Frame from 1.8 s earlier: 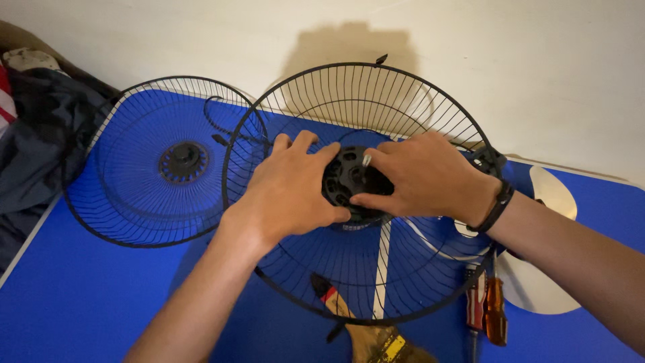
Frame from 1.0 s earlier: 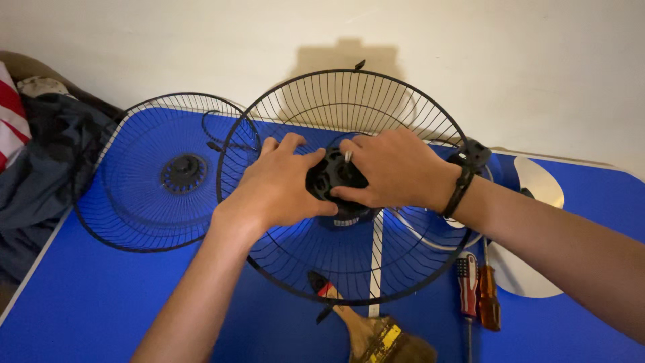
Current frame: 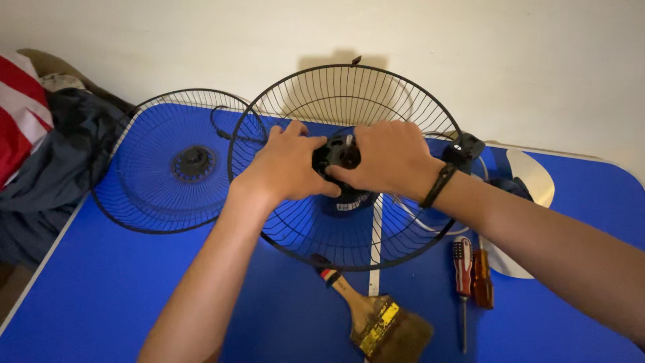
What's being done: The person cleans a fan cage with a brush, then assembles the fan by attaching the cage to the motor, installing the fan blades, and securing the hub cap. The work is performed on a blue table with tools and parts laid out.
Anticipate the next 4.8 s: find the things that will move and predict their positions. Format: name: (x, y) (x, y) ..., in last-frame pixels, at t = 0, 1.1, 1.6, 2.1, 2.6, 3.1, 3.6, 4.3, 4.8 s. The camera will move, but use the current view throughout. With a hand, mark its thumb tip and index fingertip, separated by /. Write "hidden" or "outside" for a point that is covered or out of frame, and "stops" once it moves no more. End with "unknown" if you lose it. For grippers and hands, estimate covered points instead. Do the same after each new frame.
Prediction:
wide wooden-handled paintbrush: (371, 316) (371, 316) (371, 316) (371, 316) (371, 316) (370, 308) (373, 322) (251, 294) (217, 318)
small round black hub cap: (192, 159) (192, 159) (192, 159) (192, 159) (194, 152) (196, 155) (188, 177) (180, 239) (177, 229)
left hand: (334, 195)/(322, 146) (318, 178)/(299, 126) (236, 160)/(215, 128) (215, 220)/(193, 197) (203, 167)/(189, 143) (204, 167)/(191, 150) (188, 183)/(186, 174) (159, 236)/(180, 232) (164, 236)/(186, 226)
right hand: (334, 172)/(372, 156) (333, 176)/(373, 161) (299, 228)/(333, 201) (255, 264)/(270, 217) (224, 305)/(229, 269) (322, 267)/(335, 248) (334, 287)/(343, 282) (254, 346)/(250, 313) outside/(235, 341)

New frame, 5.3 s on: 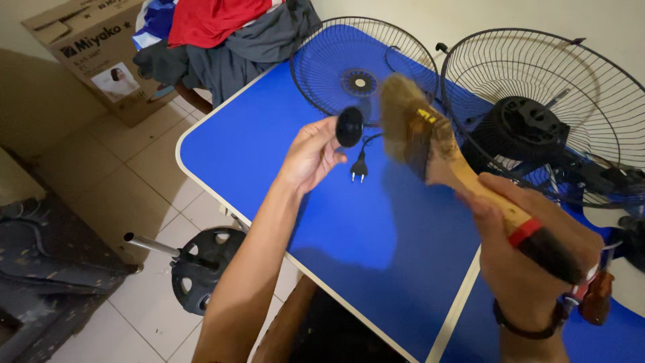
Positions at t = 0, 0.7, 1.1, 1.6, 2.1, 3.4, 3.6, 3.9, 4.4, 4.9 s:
wide wooden-handled paintbrush: (451, 163) (386, 177) (418, 165) (414, 169) (405, 182) (411, 171) (387, 188) (417, 167) (414, 190) (389, 192)
small round black hub cap: (349, 127) (351, 136) (353, 141) (356, 145) hidden (357, 133) (361, 126) (361, 134) (363, 133) (357, 131)
left hand: (337, 123)/(354, 124) (325, 121)/(342, 123) (339, 134)/(352, 136) (342, 134)/(354, 138) (335, 130)/(347, 134) (349, 123)/(366, 122) (344, 125)/(366, 126) (353, 130)/(371, 138) (350, 131)/(367, 133) (344, 130)/(361, 138)
right hand: (469, 193)/(486, 176) (406, 226)/(417, 196) (436, 204)/(454, 175) (437, 205)/(452, 180) (427, 220)/(438, 195) (428, 210)/(445, 186) (407, 231)/(415, 205) (430, 213)/(448, 185) (432, 216)/(448, 196) (403, 235)/(412, 206)

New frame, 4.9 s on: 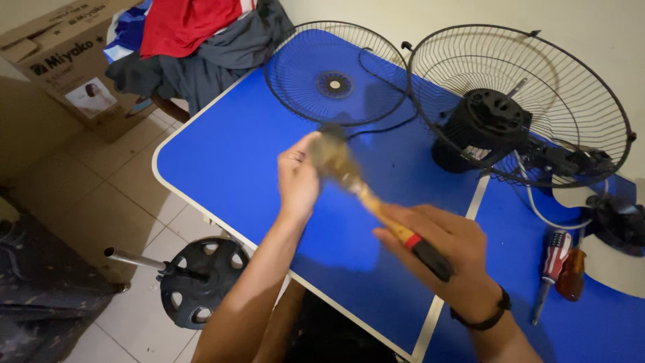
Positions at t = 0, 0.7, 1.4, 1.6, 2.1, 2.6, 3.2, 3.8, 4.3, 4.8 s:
wide wooden-handled paintbrush: (365, 194) (374, 181) (403, 156) (382, 181) (382, 195) (376, 199) stops
small round black hub cap: (332, 136) (326, 134) (329, 144) (324, 167) (326, 185) stops
blue three-blade fan propeller: (618, 222) (618, 222) (618, 222) (618, 222) (618, 222) (618, 222) (618, 222) (611, 216) (595, 206) outside
left hand: (318, 136)/(336, 143) (313, 131)/(332, 140) (316, 140)/(333, 140) (322, 157)/(328, 161) (323, 171)/(321, 164) (383, 186)/(384, 176) (540, 254)/(540, 237) (624, 274)/(633, 236) (622, 269)/(625, 228) outside
right hand: (380, 235)/(385, 205) (396, 222)/(404, 196) (412, 200)/(427, 177) (382, 213)/(386, 184) (380, 235)/(376, 204) (397, 237)/(390, 200) (574, 209)/(586, 198) outside outside outside

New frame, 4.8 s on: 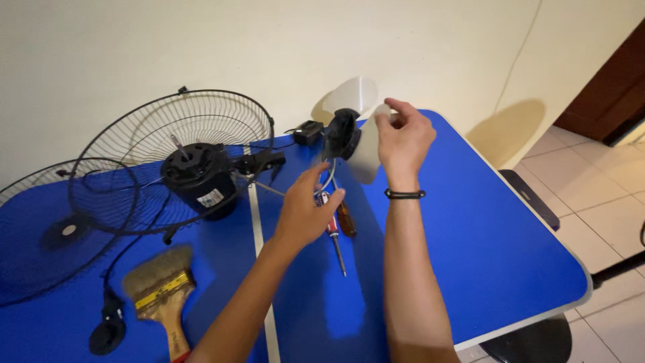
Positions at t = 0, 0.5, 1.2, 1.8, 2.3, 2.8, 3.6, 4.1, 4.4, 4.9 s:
black fan motor with rear wire cage: (195, 169) (195, 169) (195, 169) (195, 169) (195, 169) (182, 169) (154, 188) stops
blue three-blade fan propeller: (342, 134) (293, 103) (196, 113) (124, 134) (160, 113) (172, 103) (157, 125) (154, 129) (149, 132) (152, 153)
left hand: (341, 191)/(325, 161) (290, 160)/(283, 135) (140, 149)/(181, 127) (77, 153)/(114, 161) (139, 126)/(153, 131) (146, 153)/(148, 132) (82, 187)/(76, 171) (23, 164)/(28, 147) (27, 166)/(29, 149) (44, 171)/(45, 175)
right hand: (382, 114)/(391, 99) (351, 98)/(365, 77) (182, 218)/(169, 219) (121, 218)/(110, 164) (147, 157)/(148, 98) (170, 131)/(164, 113) (174, 157)/(126, 114) (183, 158)/(158, 132) (175, 160)/(148, 129) (171, 178)/(124, 133)

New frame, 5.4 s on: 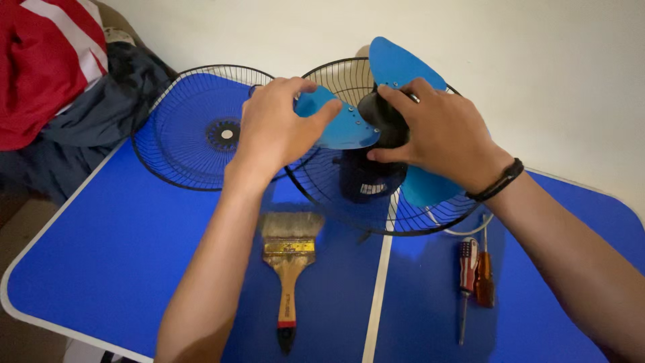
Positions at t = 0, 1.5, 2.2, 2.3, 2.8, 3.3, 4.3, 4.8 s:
left hand: (337, 105)/(311, 88) (338, 110)/(320, 90) (325, 103)/(312, 88) (326, 104)/(311, 89) (321, 94)/(311, 78) (315, 94)/(304, 81) (268, 143)/(254, 124) (250, 260)/(229, 226)
right hand: (372, 162)/(385, 89) (365, 147)/(408, 119) (388, 117)/(381, 91) (392, 108)/(388, 89) (376, 168)/(384, 173) (371, 139)/(385, 154) (305, 196)/(311, 169) (252, 283)/(259, 263)

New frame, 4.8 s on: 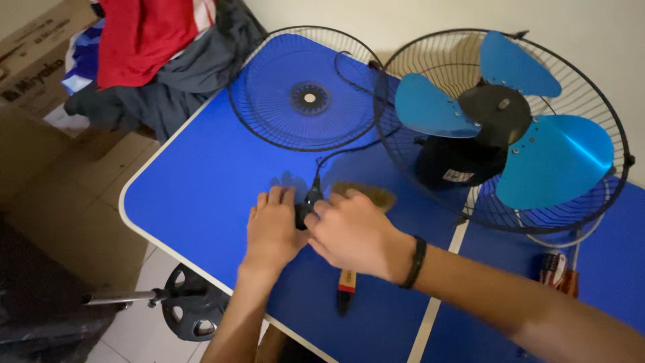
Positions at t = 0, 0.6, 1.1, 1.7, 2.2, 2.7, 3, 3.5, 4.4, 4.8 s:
small round black hub cap: (303, 215) (295, 195) (400, 135) (545, 65) (509, 90) (506, 94) (506, 98) (505, 98) (507, 98) (501, 104)
left hand: (308, 224)/(293, 189) (302, 218)/(290, 151) (374, 164)/(386, 76) (470, 105)/(460, 46) (485, 126)/(473, 78) (500, 148)/(483, 96) (498, 148)/(481, 94) (495, 149)/(483, 94) (495, 151)/(480, 99) (495, 151)/(482, 91)
right hand: (312, 247)/(320, 229) (308, 230)/(300, 194) (376, 169)/(390, 122) (530, 94)/(536, 62) (506, 115)/(497, 92) (489, 109)/(509, 102) (489, 108)/(520, 101) (496, 115)/(500, 97) (496, 118)/(495, 92) (477, 110)/(517, 110)

